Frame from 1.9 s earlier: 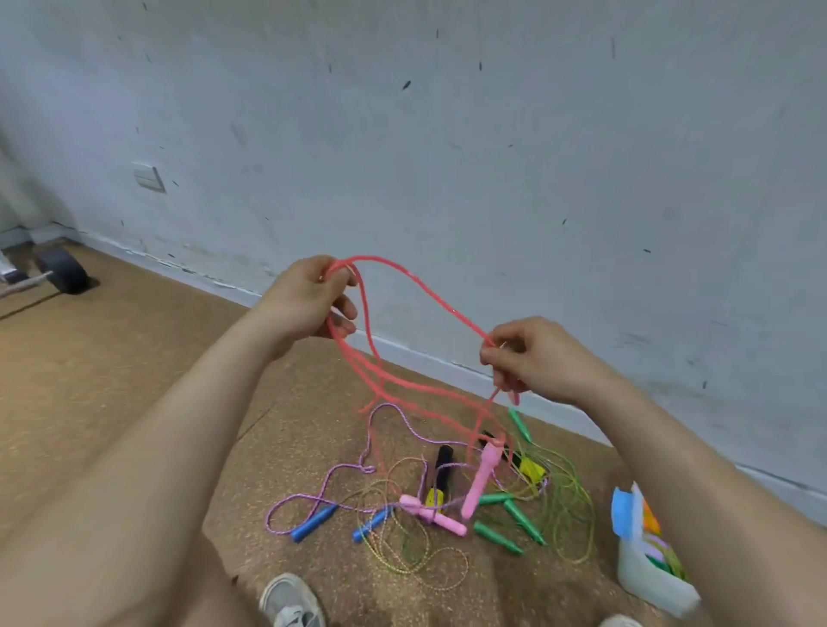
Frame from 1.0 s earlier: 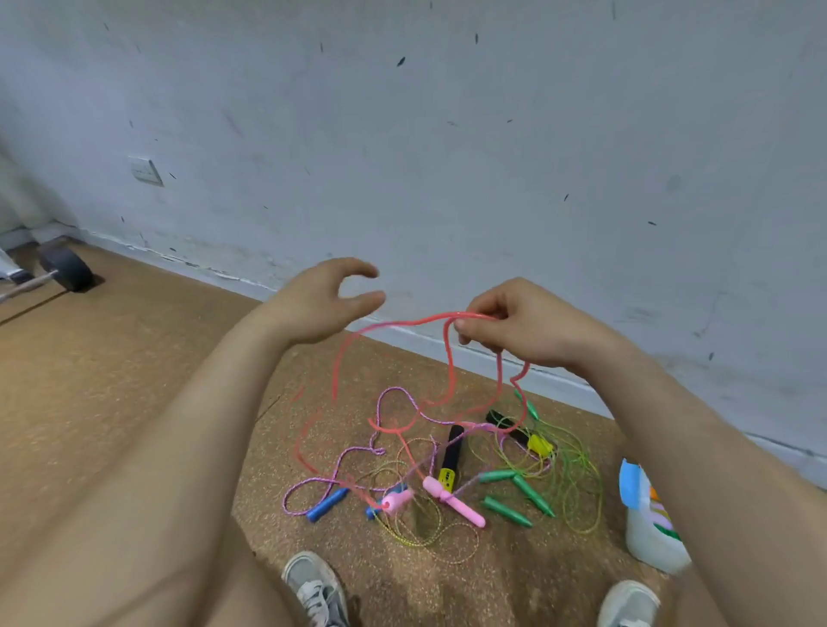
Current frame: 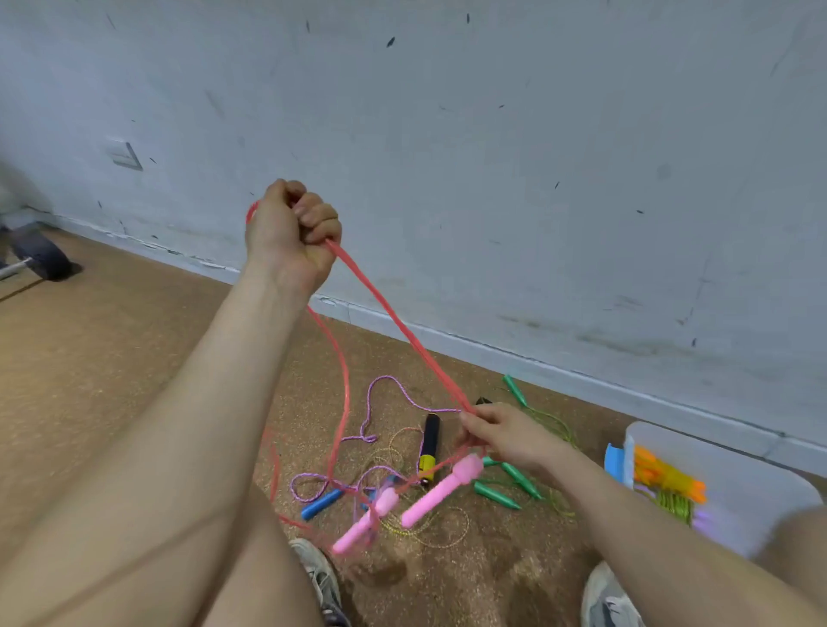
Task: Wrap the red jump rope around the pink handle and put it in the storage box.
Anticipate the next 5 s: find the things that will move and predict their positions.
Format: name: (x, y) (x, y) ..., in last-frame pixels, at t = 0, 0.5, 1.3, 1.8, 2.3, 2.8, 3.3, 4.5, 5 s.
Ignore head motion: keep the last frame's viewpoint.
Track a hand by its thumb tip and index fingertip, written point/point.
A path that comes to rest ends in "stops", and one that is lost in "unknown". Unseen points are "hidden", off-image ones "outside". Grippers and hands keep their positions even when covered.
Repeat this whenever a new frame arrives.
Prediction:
red jump rope with pink handles: (401, 427) (480, 332) (433, 300) (449, 309) (472, 272) (472, 280) (494, 271) (483, 388) (475, 385)
left hand: (310, 193)/(296, 201) (495, 365)/(491, 362) (380, 205)/(396, 225) (448, 262)/(458, 306) (453, 200)/(462, 218) (428, 196)/(459, 230) (476, 286)/(483, 280) (488, 342)/(479, 354) (522, 325)/(480, 356)
right hand: (459, 416)/(462, 443) (512, 236)/(502, 258) (446, 369)/(455, 376) (437, 296)/(416, 301) (473, 274)/(461, 286) (472, 293)/(461, 289) (494, 297)/(510, 284) (519, 410)/(530, 399) (519, 410)/(512, 400)

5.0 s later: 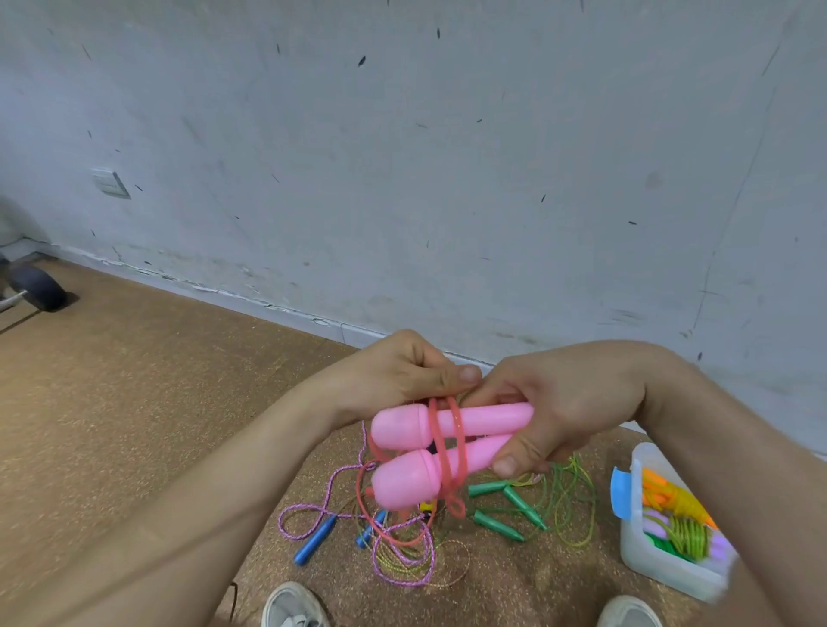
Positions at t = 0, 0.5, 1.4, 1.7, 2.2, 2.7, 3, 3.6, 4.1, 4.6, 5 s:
red jump rope with pink handles: (442, 446) (440, 338) (475, 282) (473, 297) (467, 419) (487, 420) (460, 453) (452, 442) (467, 298) (473, 288) (478, 346)
left hand: (493, 374)/(448, 412) (425, 340)/(436, 326) (473, 333)/(481, 337) (451, 375)/(445, 361) (471, 398)/(474, 389) (487, 410)/(483, 394) (452, 418)/(457, 409) (458, 381)/(460, 389) (469, 342)/(475, 355) (468, 331)/(492, 343) (447, 395)/(455, 379)
right hand: (491, 475)/(485, 462) (465, 325)/(488, 375) (525, 253)/(507, 316) (500, 271)/(508, 303) (463, 362)/(504, 403) (487, 360)/(525, 405) (459, 391)/(520, 409) (448, 372)/(493, 426) (506, 259)/(494, 325) (520, 255)/(512, 288) (478, 297)/(504, 324)

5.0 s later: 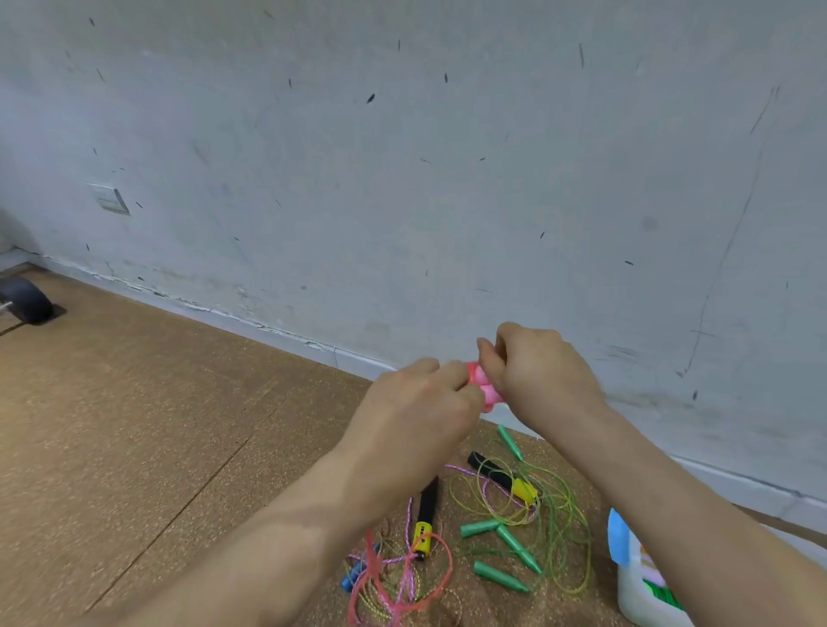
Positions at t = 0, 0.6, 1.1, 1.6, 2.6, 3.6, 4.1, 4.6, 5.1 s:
red jump rope with pink handles: (481, 384) (449, 464) (458, 377) (488, 331) (473, 413) (447, 367) (464, 328) (463, 344) (464, 395)
left hand: (447, 433)/(457, 417) (465, 408)/(465, 415) (471, 379)/(473, 383) (510, 380)/(530, 391) (491, 393)/(507, 364) (466, 352)/(474, 360) (478, 362)/(498, 372) (484, 354)/(476, 361) (469, 382)/(463, 373)
right hand: (481, 334)/(507, 362) (450, 366)/(500, 408) (502, 305)/(508, 361) (553, 282)/(550, 330) (476, 357)/(493, 379) (494, 343)/(497, 335) (504, 324)/(514, 318) (484, 338)/(484, 332) (483, 340)/(466, 333)

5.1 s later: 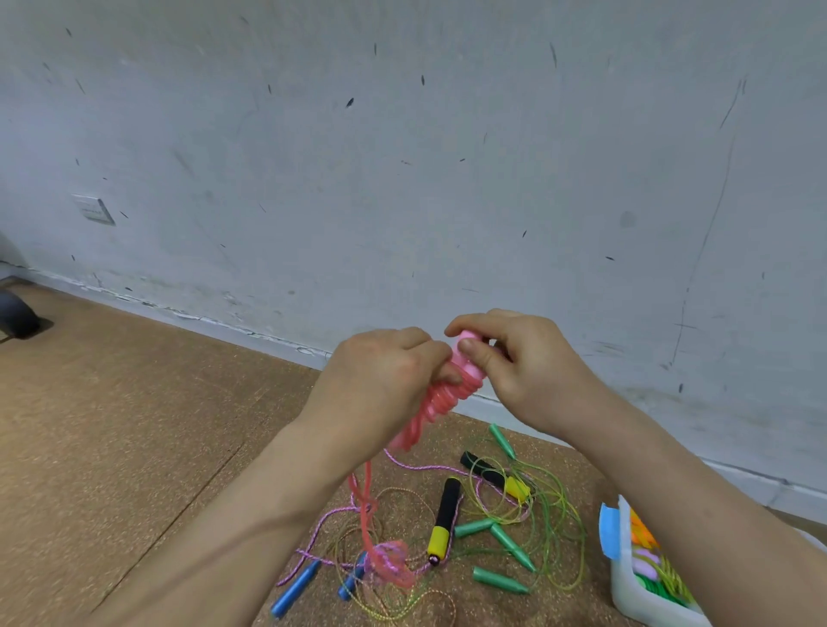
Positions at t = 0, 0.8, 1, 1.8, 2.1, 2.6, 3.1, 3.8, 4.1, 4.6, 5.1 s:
red jump rope with pink handles: (442, 394) (432, 417) (431, 423) (456, 339) (467, 359) (468, 412) (467, 405) (465, 430) (465, 413) (463, 298) (482, 346)
left hand: (446, 381)/(441, 372) (458, 351)/(448, 363) (456, 353)/(445, 366) (471, 386)/(471, 359) (469, 381)/(455, 373) (494, 393)/(490, 363) (471, 370)/(470, 358) (454, 334)/(446, 379) (450, 374)/(449, 350) (475, 364)/(501, 365) (466, 365)/(465, 358)
right hand: (460, 339)/(443, 333) (464, 352)/(449, 350) (467, 362)/(451, 355) (493, 324)/(504, 316) (470, 340)/(470, 335) (478, 353)/(470, 361) (489, 339)/(478, 346) (483, 354)/(473, 366) (496, 336)/(475, 347) (527, 288)/(525, 283) (510, 317)/(506, 313)

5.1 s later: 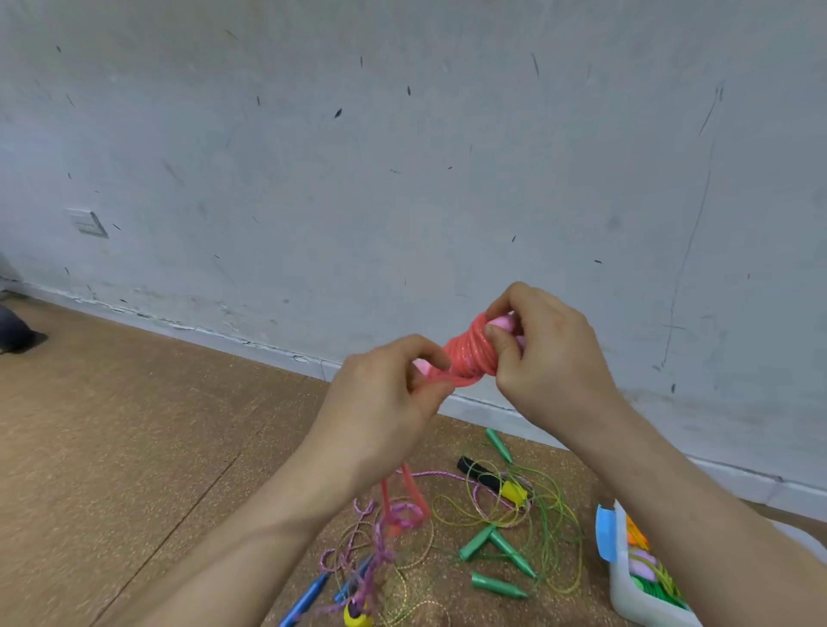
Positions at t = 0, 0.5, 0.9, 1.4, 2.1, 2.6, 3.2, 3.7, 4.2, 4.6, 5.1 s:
red jump rope with pink handles: (468, 354) (445, 436) (458, 456) (460, 442) (457, 372) (526, 319) (582, 321) (490, 353) (478, 334) (505, 329) (520, 334)
purple jump rope with black and yellow handles: (381, 556) (381, 556) (381, 556) (381, 556) (381, 556) (365, 534) (384, 493) (354, 495) (399, 484) (396, 414) (391, 432)
left hand: (452, 374)/(451, 367) (446, 425)/(441, 390) (476, 395)/(440, 393) (467, 414)/(450, 430) (438, 355)/(461, 350) (416, 446)/(417, 450) (303, 380)/(308, 378) (355, 330)/(375, 343) (366, 343)/(371, 352) (326, 350)/(329, 340) (317, 366)/(319, 395)
right hand: (496, 325)/(491, 321) (462, 378)/(454, 383) (471, 385)/(469, 394) (480, 375)/(478, 383) (424, 354)/(440, 330) (538, 267)/(514, 273) (598, 279)/(591, 288) (465, 329)/(462, 316) (466, 295)/(456, 292) (502, 290)/(510, 291) (504, 302)/(523, 294)

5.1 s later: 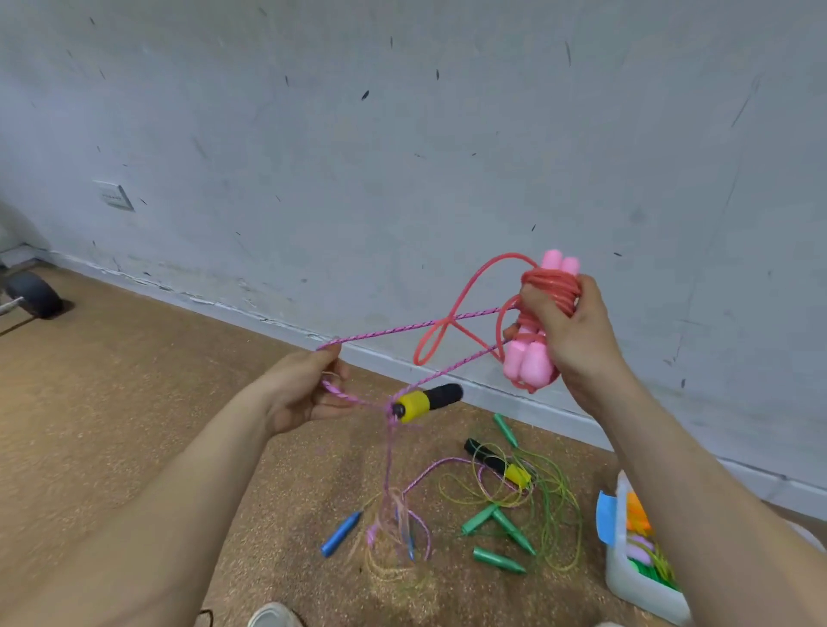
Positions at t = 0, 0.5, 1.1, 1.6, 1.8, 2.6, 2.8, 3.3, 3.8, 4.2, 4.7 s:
red jump rope with pink handles: (538, 321) (545, 350) (516, 356) (523, 337) (547, 323) (476, 425) (430, 397) (438, 465) (476, 394) (489, 400) (512, 469)
purple jump rope with black and yellow handles: (411, 406) (383, 369) (493, 454) (456, 521) (444, 525) (383, 478) (341, 468) (343, 494) (366, 441) (348, 397) (326, 339)
left hand: (340, 342)/(342, 370) (336, 386)/(332, 382) (476, 384)/(485, 362) (483, 410)/(486, 397) (454, 405)/(452, 421) (376, 320)/(386, 328) (355, 261)/(363, 269) (162, 233)/(171, 232) (414, 364)/(416, 379) (349, 271)/(360, 301) (267, 259)/(291, 273)
right hand: (524, 289)/(543, 282) (521, 311)/(513, 320) (494, 316)/(479, 336) (509, 293)/(485, 311) (532, 279)/(513, 291) (443, 433)/(447, 410) (398, 405)/(403, 367) (403, 475)/(390, 443) (449, 366)/(435, 366) (452, 386)/(444, 375) (496, 503)/(475, 468)

